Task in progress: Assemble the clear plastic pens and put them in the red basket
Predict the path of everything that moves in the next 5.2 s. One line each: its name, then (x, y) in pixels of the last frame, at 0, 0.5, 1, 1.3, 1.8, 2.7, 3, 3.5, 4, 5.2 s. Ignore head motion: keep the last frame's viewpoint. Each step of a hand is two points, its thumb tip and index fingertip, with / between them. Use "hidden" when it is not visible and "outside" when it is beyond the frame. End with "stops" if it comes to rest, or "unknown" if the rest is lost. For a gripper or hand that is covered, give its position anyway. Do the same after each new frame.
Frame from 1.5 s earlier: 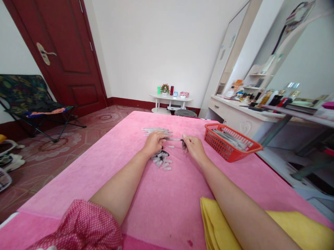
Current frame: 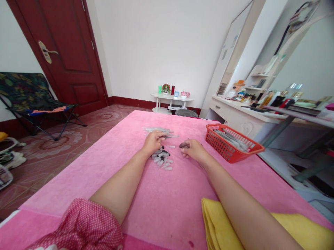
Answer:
clear plastic pen: (166, 137) (166, 133) (168, 138) (172, 139) (172, 139) (175, 139) (175, 138) (174, 139) (175, 141) (148, 130)
left hand: (163, 138)/(169, 135) (164, 137)/(169, 133) (165, 140)/(170, 138) (165, 141)/(171, 139) (166, 141)/(172, 139) (168, 141)/(174, 139) (167, 141)/(173, 139) (167, 141)/(173, 139) (167, 141)/(173, 140) (154, 129)/(152, 129)
right hand: (180, 151)/(180, 150) (184, 137)/(184, 136) (185, 139)/(184, 136) (184, 139)/(183, 136) (185, 139)/(183, 137) (186, 136)/(186, 144) (185, 137)/(186, 143) (185, 137)/(185, 141) (186, 138)/(185, 142) (178, 151)/(172, 149)

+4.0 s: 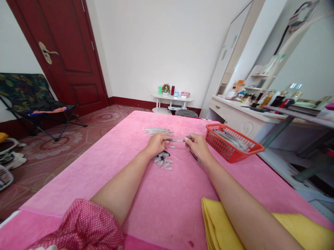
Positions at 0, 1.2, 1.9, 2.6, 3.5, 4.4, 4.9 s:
clear plastic pen: (175, 141) (148, 130) (159, 131) (174, 137) (174, 133) (150, 131) (143, 130)
bunch of clear pen barrels: (159, 131) (159, 131) (159, 131) (159, 131) (159, 131) (159, 131) (150, 127)
left hand: (168, 142)/(174, 140) (154, 129)/(152, 129) (167, 132)/(166, 131) (175, 135)/(174, 133) (183, 138)/(180, 135) (154, 132)/(154, 130) (147, 129)/(148, 127)
right hand: (186, 138)/(185, 142) (178, 151)/(172, 149) (180, 139)/(180, 138) (184, 138)/(182, 138) (182, 138)/(184, 144) (185, 138)/(183, 136) (154, 138)/(154, 124)

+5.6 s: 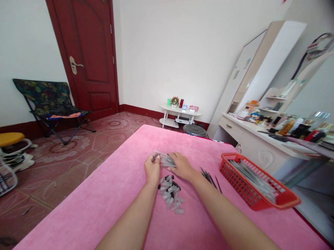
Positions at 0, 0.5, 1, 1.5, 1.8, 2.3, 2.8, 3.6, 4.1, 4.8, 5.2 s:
clear plastic pen: (155, 157) (156, 157) (157, 158) (172, 161) (174, 162) (157, 153) (158, 154) (160, 155) (161, 155) (175, 162) (157, 150)
bunch of clear pen barrels: (166, 160) (172, 165) (175, 163) stops
black ink refill: hidden hidden hidden hidden hidden hidden hidden hidden (195, 172) (188, 167) hidden
left hand: (160, 156)/(161, 154) (161, 156)/(162, 153) (161, 154)/(165, 157) (177, 161)/(177, 164) (180, 161)/(178, 160) (162, 152)/(160, 154) (164, 153)/(162, 155) (166, 154)/(164, 155) (168, 155)/(166, 156) (180, 162)/(177, 162) (155, 152)/(155, 151)
right hand: (170, 168)/(169, 156) (184, 176)/(182, 173) (183, 180)/(184, 177) (188, 169)/(186, 167) (187, 169)/(185, 165) (182, 190)/(177, 187) (181, 185)/(182, 187) (195, 178)/(192, 177) (200, 178)/(197, 178) (191, 171)/(189, 167) (187, 168)/(185, 168)

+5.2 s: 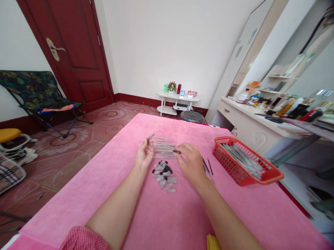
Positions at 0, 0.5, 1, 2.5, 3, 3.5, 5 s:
clear plastic pen: (149, 138) (149, 138) (149, 142) (165, 146) (166, 146) stops
left hand: (147, 140)/(147, 139) (147, 140)/(147, 138) (153, 140)/(152, 141) (165, 145)/(164, 145) (166, 146)/(164, 145) (169, 148)/(165, 146) (169, 148)/(165, 145)
right hand: (177, 154)/(174, 153) (171, 168)/(170, 168) (173, 172)/(174, 172) (181, 150)/(180, 147) (181, 150)/(180, 148) (181, 153)/(179, 155) (180, 151)/(178, 158)

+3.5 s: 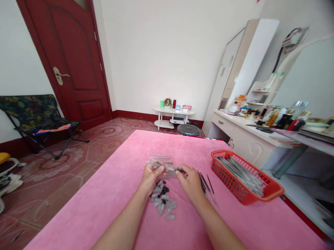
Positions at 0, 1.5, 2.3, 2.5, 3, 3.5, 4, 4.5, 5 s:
clear plastic pen: (163, 167) (163, 167) (165, 167) (164, 166) (156, 163) (158, 158) (171, 169) (172, 171) (174, 170)
clear pen cap: hidden hidden hidden hidden hidden (172, 172) (186, 164) (181, 169) (181, 169)
left hand: (165, 167)/(161, 165) (165, 166)/(162, 164) (166, 168)/(163, 165) (166, 168)/(163, 165) (158, 161)/(158, 161) (159, 161)/(162, 157) (172, 173)/(176, 168) (171, 172)/(166, 182) (172, 173)/(176, 171)
right hand: (178, 172)/(176, 174) (176, 169)/(175, 177) (175, 169)/(175, 177) (176, 169)/(176, 178) (169, 186)/(169, 186) (175, 180)/(170, 176) (187, 163)/(187, 161) (184, 171)/(181, 171) (184, 169)/(183, 170)

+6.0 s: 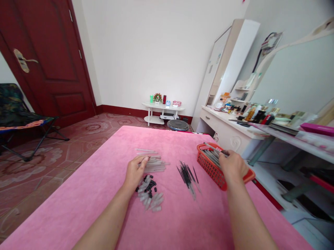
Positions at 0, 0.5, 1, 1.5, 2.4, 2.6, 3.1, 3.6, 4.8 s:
clear plastic pen: (216, 148) (212, 154) hidden hidden hidden hidden hidden hidden hidden
black ink refill: hidden hidden hidden hidden (176, 167) (170, 161) (163, 164) (168, 159) hidden
left hand: (148, 158)/(152, 158) (149, 160)/(153, 159) (148, 160)/(151, 160) (153, 172)/(153, 169) (149, 171)/(152, 171) (147, 159)/(148, 154) (141, 154)/(142, 149) (146, 160)/(154, 154) (141, 157)/(146, 152)
right hand: (221, 153)/(223, 153) (215, 156)/(213, 154) (215, 156)/(214, 160) (176, 171)/(172, 171) (182, 171)/(179, 171) (175, 167)/(171, 166) (168, 169)/(164, 167) (175, 162)/(171, 161) (156, 179)/(154, 178)

